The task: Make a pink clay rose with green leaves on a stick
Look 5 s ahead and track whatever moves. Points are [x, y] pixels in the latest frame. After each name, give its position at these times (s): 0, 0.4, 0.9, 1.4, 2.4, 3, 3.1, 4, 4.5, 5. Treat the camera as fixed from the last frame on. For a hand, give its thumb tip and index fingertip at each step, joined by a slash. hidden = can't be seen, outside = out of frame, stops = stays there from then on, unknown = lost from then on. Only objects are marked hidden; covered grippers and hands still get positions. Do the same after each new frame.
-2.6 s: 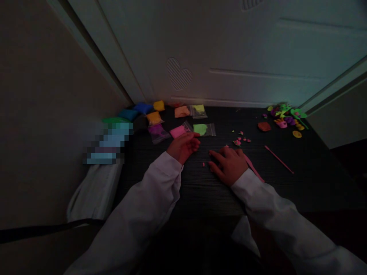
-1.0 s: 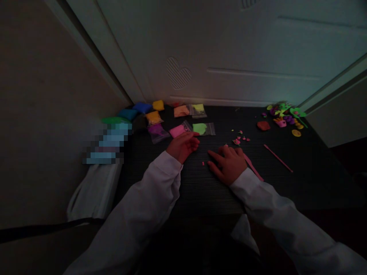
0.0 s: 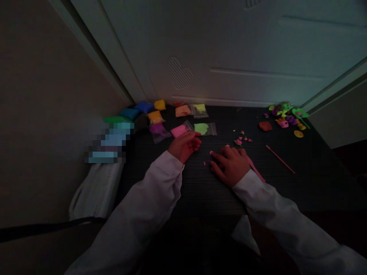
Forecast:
left hand: [195, 135]/[200, 134] [195, 135]/[200, 135] [195, 135]/[199, 135] [195, 135]/[200, 135] [203, 142]/[205, 142] stops
right hand: [213, 163]/[212, 153] [212, 165]/[212, 153] [211, 165]/[211, 152] [213, 164]/[213, 152] [226, 167]/[224, 164] [225, 168]/[223, 165] stops

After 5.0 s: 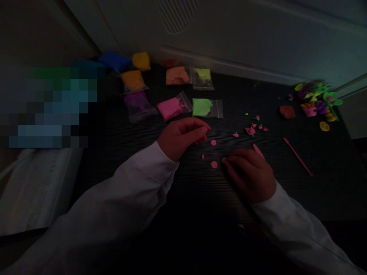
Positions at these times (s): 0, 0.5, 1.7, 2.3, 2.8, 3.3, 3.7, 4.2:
small pink clay lump: [205, 130] [206, 130] [211, 140] hidden hidden hidden hidden hidden
left hand: [207, 129]/[211, 130] [208, 129]/[211, 130] [215, 142]/[216, 136] [228, 161]/[228, 150] [227, 159]/[225, 148] [227, 165]/[228, 153] [226, 170]/[231, 154] [227, 167]/[229, 149]
right hand: [229, 168]/[225, 161] [228, 167]/[224, 161] [235, 169]/[232, 161] [231, 176]/[230, 169] [230, 176]/[227, 170] [231, 168]/[229, 161] [229, 167]/[226, 163] [231, 164]/[230, 161]

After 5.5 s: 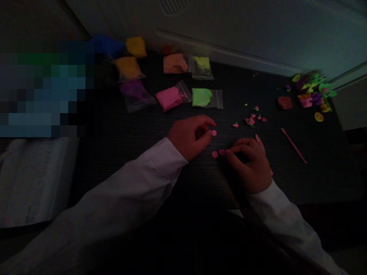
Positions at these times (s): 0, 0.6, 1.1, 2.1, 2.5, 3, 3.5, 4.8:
left hand: [212, 135]/[215, 128] [213, 138]/[216, 133] [213, 140]/[217, 135] [213, 150]/[217, 155] stops

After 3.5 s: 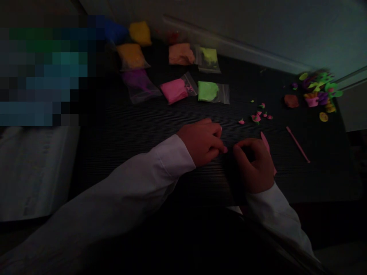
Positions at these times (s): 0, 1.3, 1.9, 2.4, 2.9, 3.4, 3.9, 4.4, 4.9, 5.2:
left hand: [221, 149]/[223, 152] [220, 147]/[222, 151] [219, 146]/[222, 148] [221, 149]/[224, 151] [221, 148]/[224, 150] [209, 144]/[213, 141] [214, 133]/[213, 129] [216, 130]/[209, 126] [226, 120]/[227, 101] [228, 122]/[225, 98]
right hand: [237, 148]/[237, 148] [237, 148]/[237, 148] [237, 148]/[237, 148] [238, 148]/[237, 148] [238, 148]/[237, 148] [240, 147]/[239, 148] [231, 153]/[230, 150] [243, 133]/[239, 130] [235, 132]/[231, 116] [231, 131]/[226, 118]

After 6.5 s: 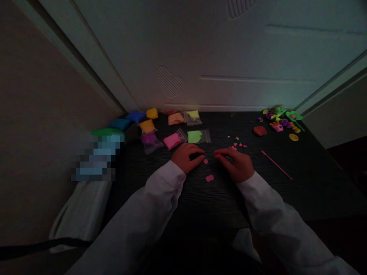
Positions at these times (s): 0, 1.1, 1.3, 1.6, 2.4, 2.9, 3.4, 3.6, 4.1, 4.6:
right hand: [218, 157]/[215, 153] [226, 151]/[219, 151] [222, 154]/[222, 152] [225, 152]/[223, 154] [223, 153]/[224, 151] [222, 154]/[222, 151] [227, 151]/[222, 144] [222, 154]/[223, 151] [224, 153]/[220, 146] [220, 156]/[221, 152]

